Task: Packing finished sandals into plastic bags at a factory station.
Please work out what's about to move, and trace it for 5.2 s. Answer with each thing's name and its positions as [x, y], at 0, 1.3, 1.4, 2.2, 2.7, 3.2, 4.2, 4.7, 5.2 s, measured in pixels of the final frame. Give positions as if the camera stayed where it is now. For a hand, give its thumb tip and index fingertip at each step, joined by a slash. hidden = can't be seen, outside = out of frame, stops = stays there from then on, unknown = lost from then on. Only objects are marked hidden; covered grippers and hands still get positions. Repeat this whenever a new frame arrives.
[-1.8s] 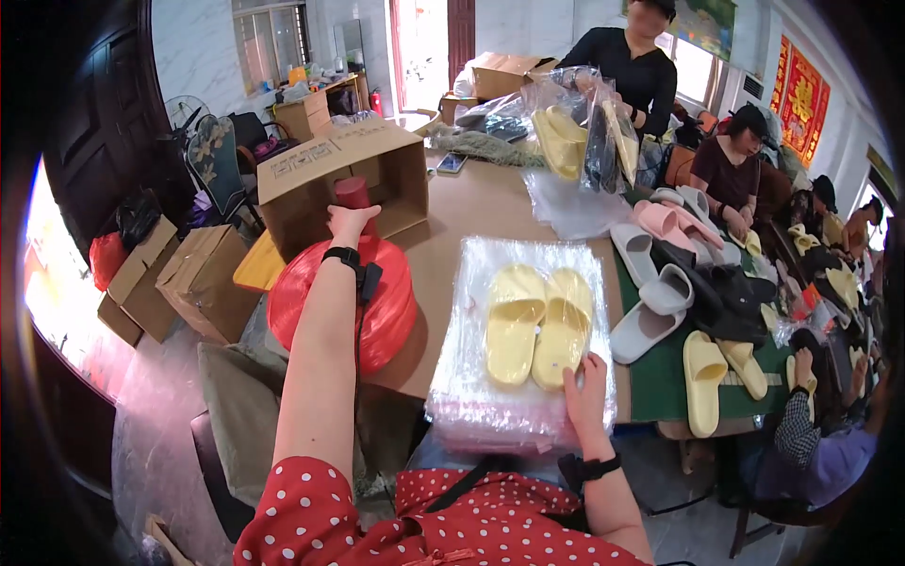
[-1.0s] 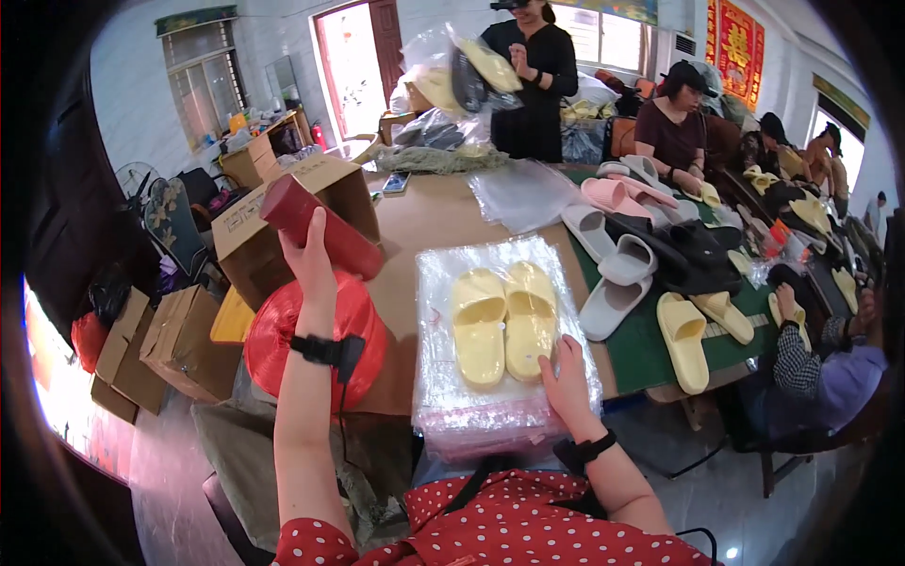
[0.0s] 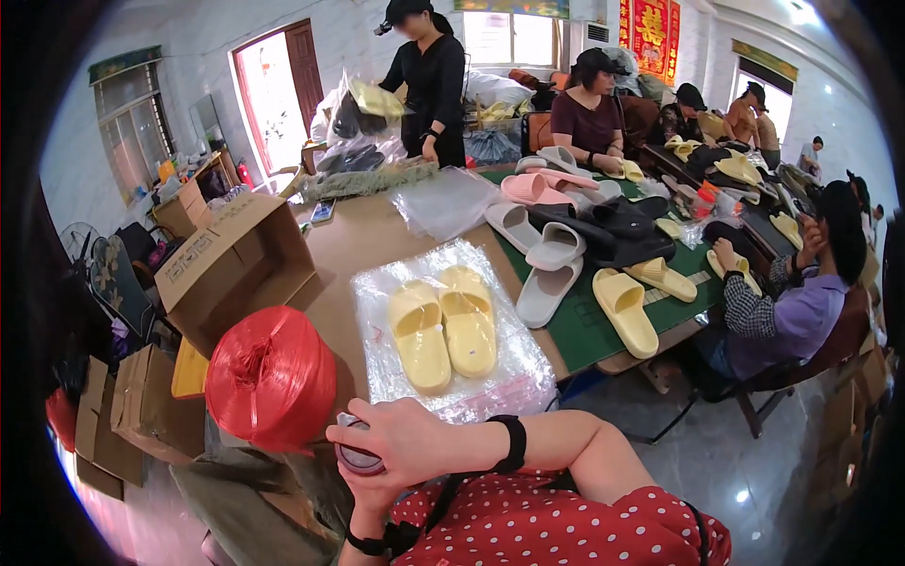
red thermos bottle: [361, 464] [337, 477] [341, 475] [348, 471] [353, 468] [355, 481] [278, 451] [261, 442] [254, 433]
red thermos lid: [359, 446] [324, 464] [333, 462] [345, 438] [345, 452] [342, 456] [463, 339] stops
left hand: [366, 457]/[354, 425] [366, 478]/[335, 439] [376, 476]/[341, 438] [390, 455]/[353, 417] [386, 470]/[358, 425] [382, 503]/[368, 434] [345, 500]/[315, 482] [343, 519]/[327, 495] [367, 480]/[310, 545]
right hand: [353, 473]/[331, 434] [328, 496]/[307, 436] [347, 474]/[328, 436] [350, 462]/[325, 410] [363, 471]/[313, 436] [376, 475]/[311, 451] [476, 313]/[447, 333] stops

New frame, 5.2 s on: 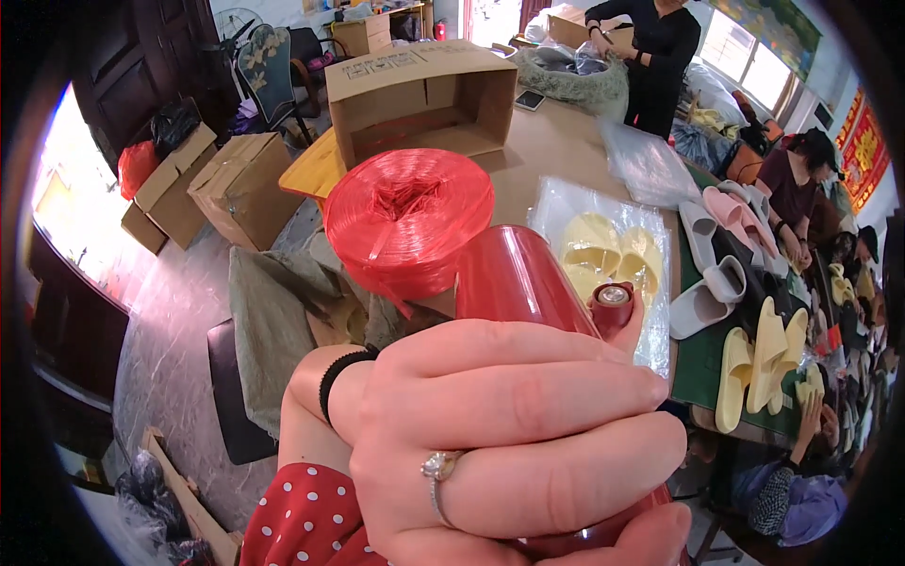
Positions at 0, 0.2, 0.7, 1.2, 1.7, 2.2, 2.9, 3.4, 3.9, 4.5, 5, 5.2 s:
red thermos bottle: [526, 308] [525, 311] [567, 411] [565, 365] [556, 329] [566, 325] [576, 313] [584, 317] [590, 422] [583, 355] [578, 335] [579, 332]
left hand: [685, 453]/[601, 542] [670, 459]/[651, 531] [632, 479]/[635, 440] [646, 481]/[661, 461] [640, 527]/[644, 486] [650, 515]/[652, 498] [769, 414]/[732, 535] [701, 508]/[682, 520] [650, 473]/[650, 439] [670, 498]/[655, 463] [660, 510]/[659, 486] [659, 511]/[660, 488]

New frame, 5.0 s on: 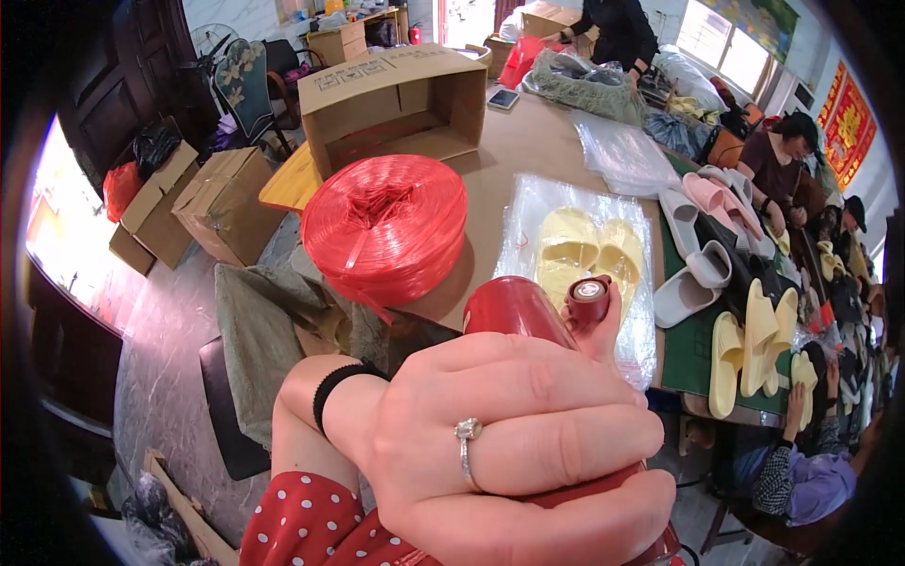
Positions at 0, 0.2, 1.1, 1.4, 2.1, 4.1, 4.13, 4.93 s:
red thermos bottle: [523, 328] [525, 326] [515, 306] [514, 305] [495, 347] [469, 357] [468, 358] [514, 337]
red thermos lid: [588, 299] [588, 297] [597, 292] [597, 292] [589, 286] [504, 320] [504, 320] [550, 313]
left hand: [623, 508]/[620, 483] [621, 508]/[621, 484] [695, 482]/[657, 545] [694, 501]/outside [519, 407]/[520, 309] [488, 368]/[489, 289] [491, 374]/[495, 291] [533, 352]/[523, 285]
right hand: [614, 283]/[581, 286] [615, 284]/[581, 286] [614, 283]/[580, 285] [613, 283]/[579, 287] [602, 287]/[603, 247] [510, 343]/[507, 254] [513, 338]/[508, 245] [495, 337]/[525, 267]

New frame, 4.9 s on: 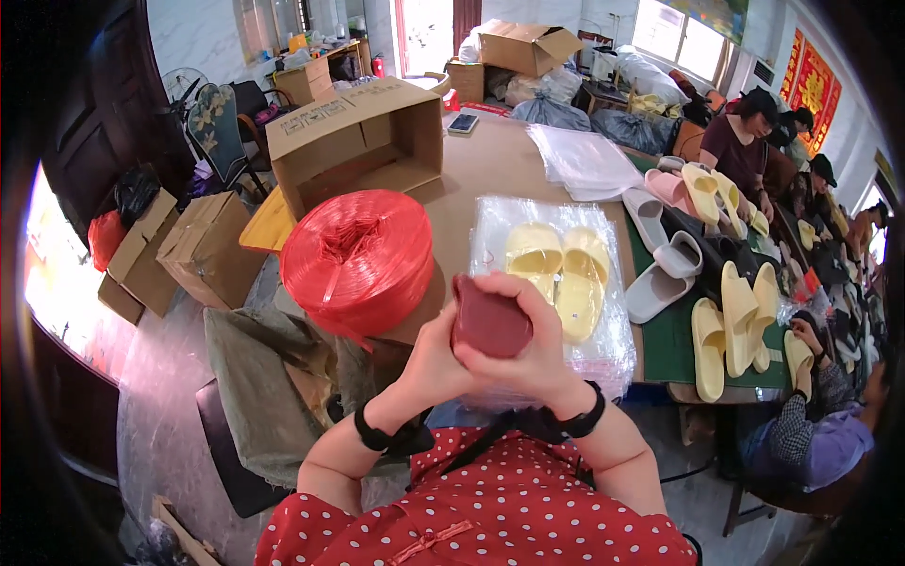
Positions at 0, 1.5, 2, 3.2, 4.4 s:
red thermos bottle: [478, 348] [383, 177] [400, 168] stops
red thermos lid: [493, 320] [377, 147] [396, 141] stops
bagged pair of yellow sandals: [559, 277] [559, 277] [559, 277] [574, 263] [323, 406]
left hand: [504, 361]/[488, 301] [401, 164]/[357, 164] [514, 301]/[487, 285] [518, 321]/[515, 275] [338, 415]/[342, 414]
right hand: [461, 350]/[481, 283] [584, 317]/[591, 313] [594, 306]/[620, 295] [604, 325]/[639, 300] [559, 344]/[570, 326]

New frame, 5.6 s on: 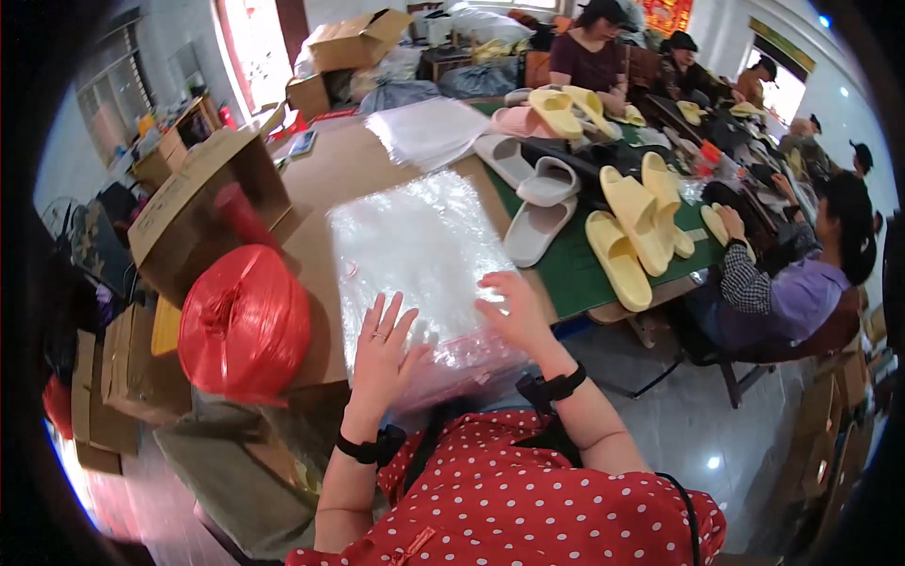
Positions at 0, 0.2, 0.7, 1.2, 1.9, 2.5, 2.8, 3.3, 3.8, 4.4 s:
pair of yellow ribbed sandals: [648, 212] [644, 206] [635, 195] [447, 277] [446, 292] [463, 260] [575, 276] [577, 299] [507, 340] [487, 359]
left hand: [420, 346]/[413, 315] [425, 349]/[419, 318] [427, 351]/[416, 321] [432, 348]/[420, 317] [428, 347]/[419, 316] [433, 351]/[418, 315] [427, 358]/[422, 323] [441, 367]/[436, 321] [407, 314]/[414, 310] [439, 332]/[453, 310]
right hand: [479, 307]/[483, 286] [631, 230]/[645, 216] [639, 198]/[649, 200] [447, 268]/[464, 263] [438, 282]/[449, 267] [478, 262]/[484, 267] [571, 279]/[566, 261] [578, 302]/[574, 285] [520, 347]/[522, 322] [487, 357]/[497, 350]

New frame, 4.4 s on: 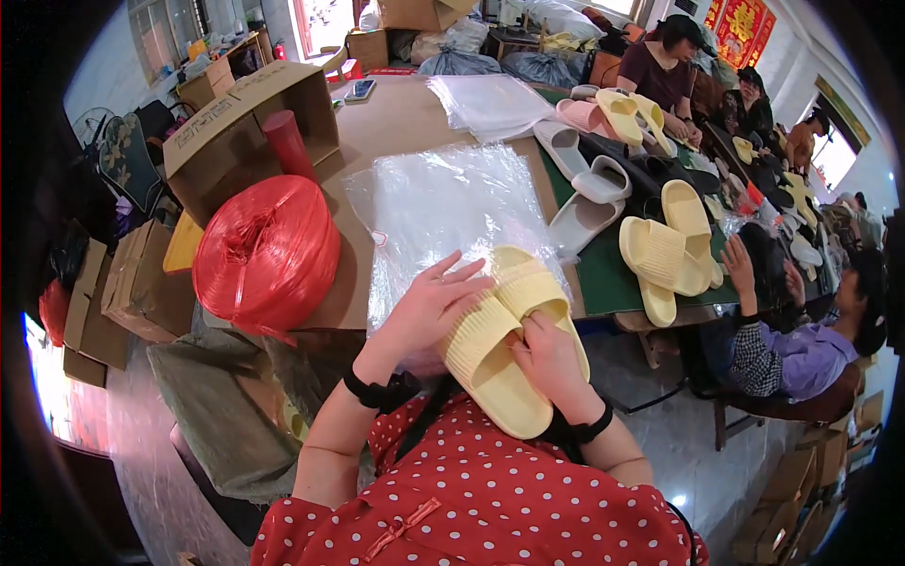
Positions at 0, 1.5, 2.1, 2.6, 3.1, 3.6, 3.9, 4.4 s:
pair of yellow ribbed sandals: [512, 340] [464, 236] [465, 237] [464, 239] [467, 234] [466, 237] [466, 237] [474, 216]
clear plastic bag: [455, 233] [469, 240] [466, 237] [464, 239] [467, 237] [466, 237] [466, 237] [474, 221]
left hand: [472, 301]/[490, 283] [408, 301]/[393, 319] [377, 300]/[386, 303] [383, 307]/[394, 295] [442, 289]/[446, 254] [439, 287]/[405, 249] [439, 281]/[404, 254] [431, 290]/[410, 250]
right hand: [513, 338]/[523, 333] [558, 276]/[561, 280] [561, 278]/[555, 278] [558, 282]/[556, 278] [467, 290]/[464, 255] [510, 276]/[532, 252] [508, 273]/[527, 260] [518, 276]/[529, 253]

